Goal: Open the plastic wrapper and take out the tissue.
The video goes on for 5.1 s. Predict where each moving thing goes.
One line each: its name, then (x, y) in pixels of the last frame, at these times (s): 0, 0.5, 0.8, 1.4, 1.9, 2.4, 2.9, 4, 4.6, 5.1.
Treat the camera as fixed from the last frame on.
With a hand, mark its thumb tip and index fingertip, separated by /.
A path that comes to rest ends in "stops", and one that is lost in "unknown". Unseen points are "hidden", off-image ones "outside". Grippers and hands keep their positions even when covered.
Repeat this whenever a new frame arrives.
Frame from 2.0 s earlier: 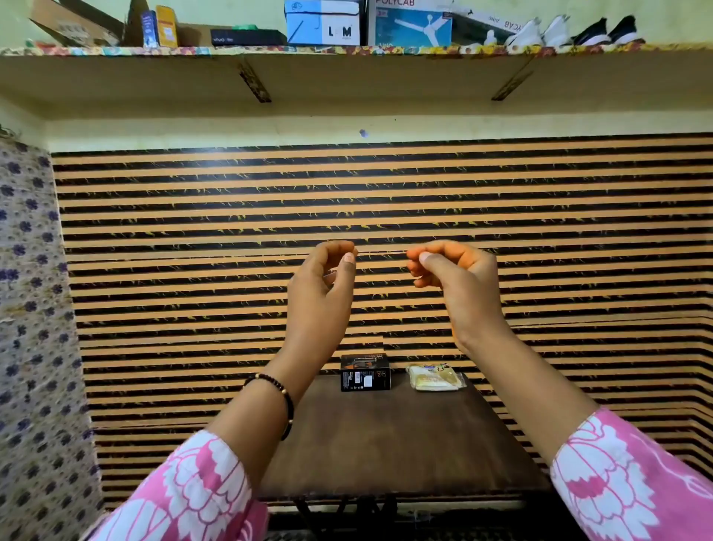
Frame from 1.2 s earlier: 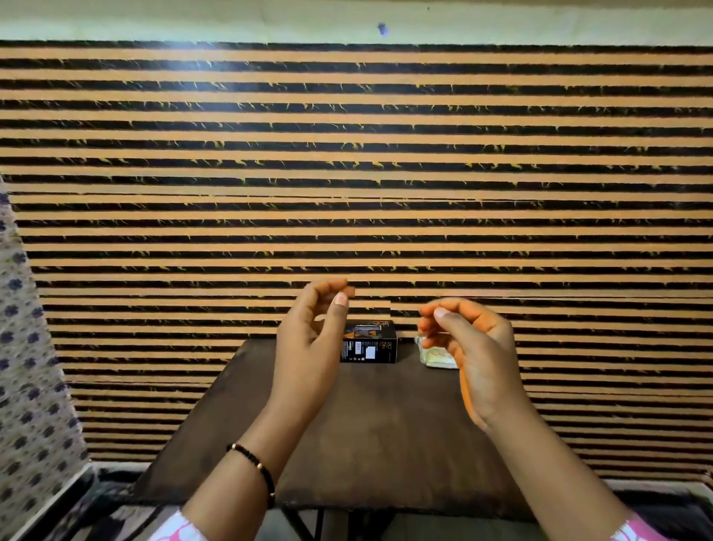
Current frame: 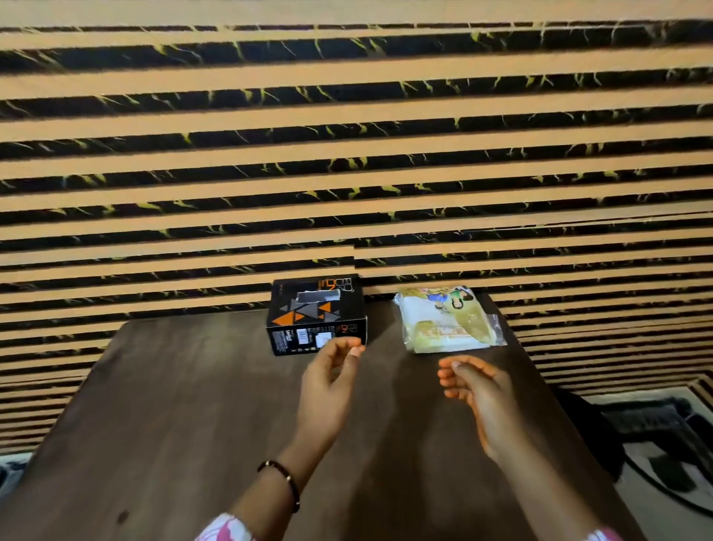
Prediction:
clear and yellow printed plastic wrapper: (448, 319) (447, 317) (446, 319) (426, 405) (350, 472) (342, 456) (342, 463) (349, 464) (338, 459) (349, 447)
stack of white tissues with orange border: (447, 321) (444, 320) (442, 321) (423, 408) (347, 474) (335, 475) (341, 477) (336, 469) (325, 471) (351, 483)
left hand: (357, 350)/(365, 345) (415, 336)/(400, 337) (415, 339)/(412, 338) (383, 435)/(377, 436) (290, 538)/(287, 528) (326, 530)/(313, 446) (339, 536)/(322, 443) (388, 527)/(356, 474) (384, 491)/(380, 468) (383, 473)/(372, 460)
right hand: (452, 366)/(440, 364) (482, 332)/(482, 340) (479, 337)/(481, 338) (471, 450)/(474, 437) (426, 513)/(439, 489) (343, 466)/(358, 444) (350, 462)/(345, 466) outside (414, 505)/(409, 517) (396, 509)/(393, 496)

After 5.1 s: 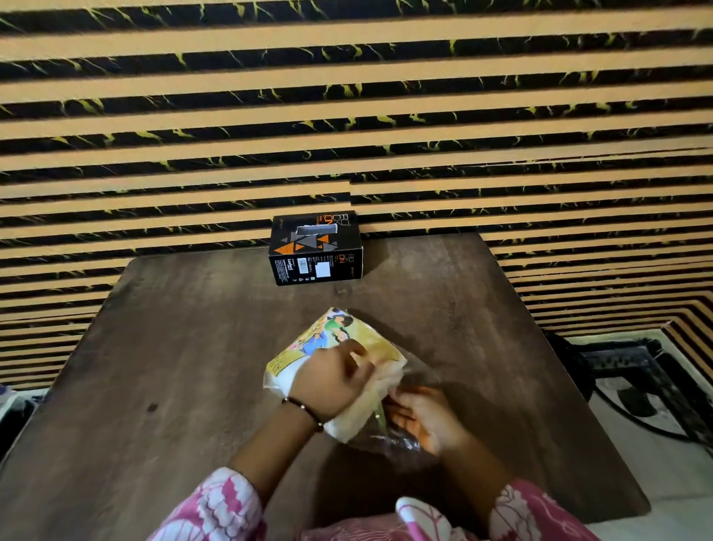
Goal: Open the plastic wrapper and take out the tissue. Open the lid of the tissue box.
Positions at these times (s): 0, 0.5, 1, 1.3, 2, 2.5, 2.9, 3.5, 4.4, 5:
clear and yellow printed plastic wrapper: (345, 348) (354, 397) (352, 401) (333, 394) (356, 405) (342, 396) (307, 396) (267, 405) (162, 412) (117, 425)
stack of white tissues with orange border: (348, 374) (348, 403) (352, 405) (335, 402) (372, 409) (372, 404) (390, 406) (423, 389) (474, 379) (465, 376)
left hand: (374, 361)/(365, 356) (292, 381)/(285, 387) (291, 401)/(291, 413) (293, 402)/(288, 420) (299, 396)/(293, 410) (299, 380)/(281, 369) (319, 375)/(297, 336) (354, 423)/(346, 377) (278, 403)/(251, 366) (263, 343)/(220, 322)
right hand: (386, 396)/(384, 388) (383, 390)/(383, 396) (361, 403)/(369, 388) (357, 403)/(372, 366) (389, 404)/(384, 401) (385, 405)/(383, 397) (405, 406)/(404, 398) (435, 395)/(430, 389) (486, 380)/(479, 382) (491, 361)/(555, 345)

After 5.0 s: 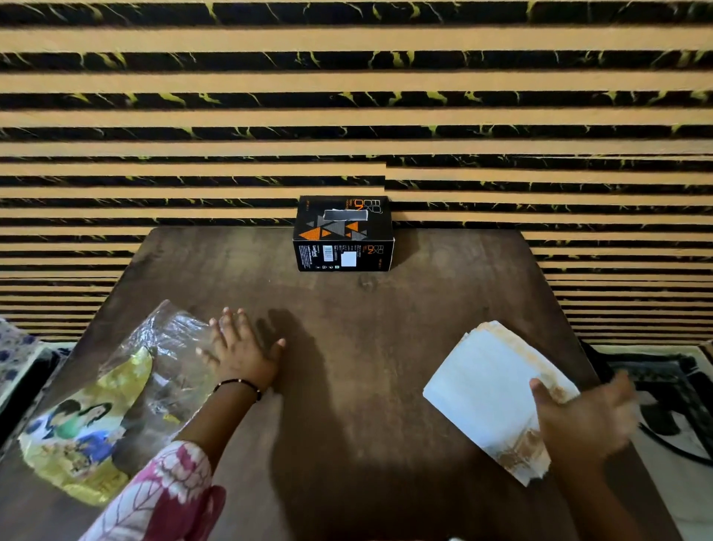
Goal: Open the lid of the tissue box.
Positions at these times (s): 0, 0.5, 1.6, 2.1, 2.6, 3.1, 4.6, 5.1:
black cardboard tissue box with orange triangles: (343, 233) (344, 227) (347, 358) (345, 362) (329, 387) (324, 385) (315, 387) (313, 387)
left hand: (281, 336)/(238, 310) (315, 249)/(281, 226) (290, 415)/(270, 371) (379, 358)/(349, 309) (365, 377)/(346, 328) (360, 375)/(341, 325) (349, 375)/(331, 326) (348, 374)/(329, 326)
right hand: (529, 385)/(608, 376) (379, 262)/(394, 238) (417, 423)/(413, 393) (408, 372)/(407, 353) (403, 386)/(397, 377) (394, 378)/(392, 370) (405, 371)/(401, 358) (407, 376)/(403, 349)

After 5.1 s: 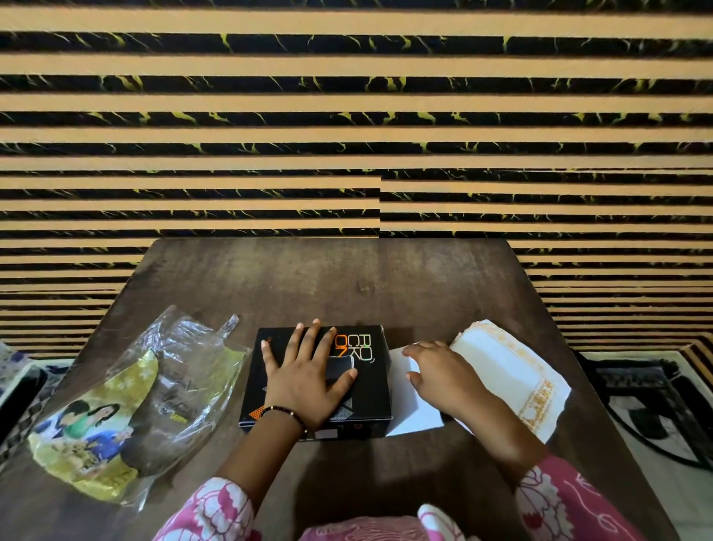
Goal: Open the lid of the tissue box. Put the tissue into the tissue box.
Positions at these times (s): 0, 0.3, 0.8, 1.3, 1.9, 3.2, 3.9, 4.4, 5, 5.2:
stack of white tissues with orange border: (509, 377) (509, 377) (509, 377) (509, 377) (509, 377) (509, 377) (509, 377) (501, 389) (506, 388) (525, 381)
black cardboard tissue box with orange triangles: (319, 380) (312, 375) (311, 374) (304, 368) (306, 367) (297, 374) (285, 373) stops
left hand: (353, 365)/(333, 323) (345, 357)/(329, 318) (345, 356)/(327, 317) (376, 421)/(357, 334) (377, 407)/(359, 333) (369, 421)/(351, 349) (353, 424)/(340, 344) (457, 369)/(436, 326) (486, 369)/(451, 351) (510, 372)/(484, 355)
right hand: (407, 368)/(402, 345) (407, 390)/(384, 390) (383, 457)/(363, 440) (403, 402)/(388, 401) (384, 374)/(375, 358) (361, 405)/(395, 355) (367, 396)/(395, 359) (516, 400)/(553, 402) (530, 399)/(525, 396) (550, 399)/(536, 389)

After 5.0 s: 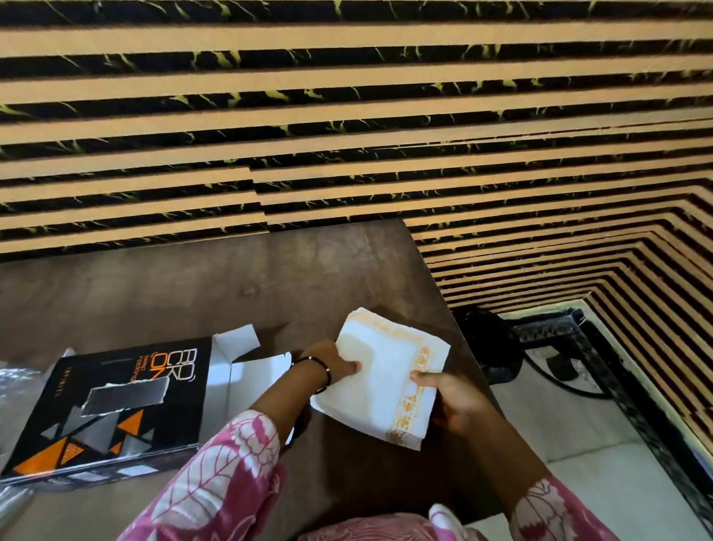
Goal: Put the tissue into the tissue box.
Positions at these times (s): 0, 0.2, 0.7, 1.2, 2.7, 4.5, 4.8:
stack of white tissues with orange border: (382, 377) (395, 368) (401, 347) (406, 354) (341, 375) hidden (347, 334)
left hand: (363, 360)/(334, 345) (379, 361)/(362, 346) (388, 336)/(379, 321) (344, 328)/(360, 320) (307, 360)/(311, 334) unknown
right hand: (406, 384)/(405, 380) (420, 382)/(413, 372) (439, 364)/(415, 348) (452, 371)/(421, 341) (382, 384)/(356, 357) unknown

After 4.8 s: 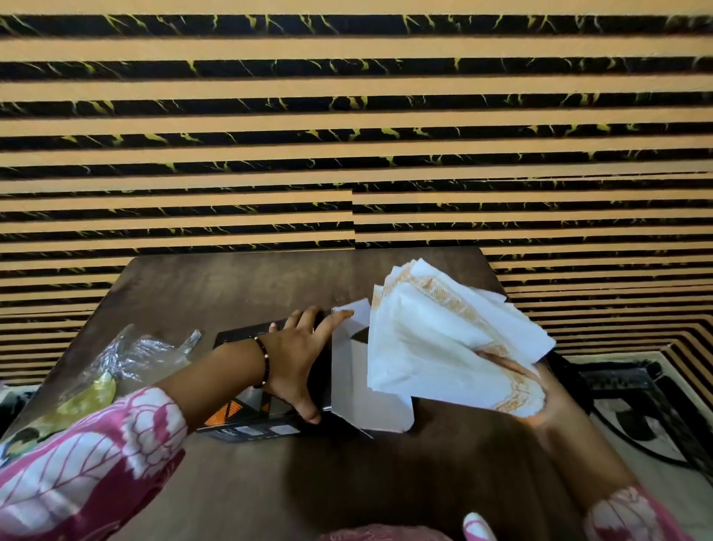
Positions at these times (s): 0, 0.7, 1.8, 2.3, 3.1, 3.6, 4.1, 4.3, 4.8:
stack of white tissues with orange border: (451, 342) (418, 307) (399, 321) (401, 317) (395, 307) (412, 337) (419, 343) (418, 342) (407, 331)
black cardboard tissue box with orange triangles: (270, 379) (281, 370) (279, 370) (286, 364) (290, 364) (293, 366) (301, 365) stops
left hand: (316, 422)/(349, 309) (333, 400)/(327, 276) (334, 406)/(341, 295) (331, 399)/(347, 334) (339, 392)/(347, 337) (344, 401)/(358, 333) (349, 407)/(366, 337) (348, 404)/(365, 338) (353, 394)/(367, 312)
right hand: (501, 347)/(492, 353) (464, 283)/(456, 295) (419, 277)/(416, 277) (444, 280)/(430, 286) (445, 282)/(432, 307) (444, 323)/(429, 321) (435, 352)/(438, 324) (432, 353)/(439, 313) (421, 337)/(439, 281)

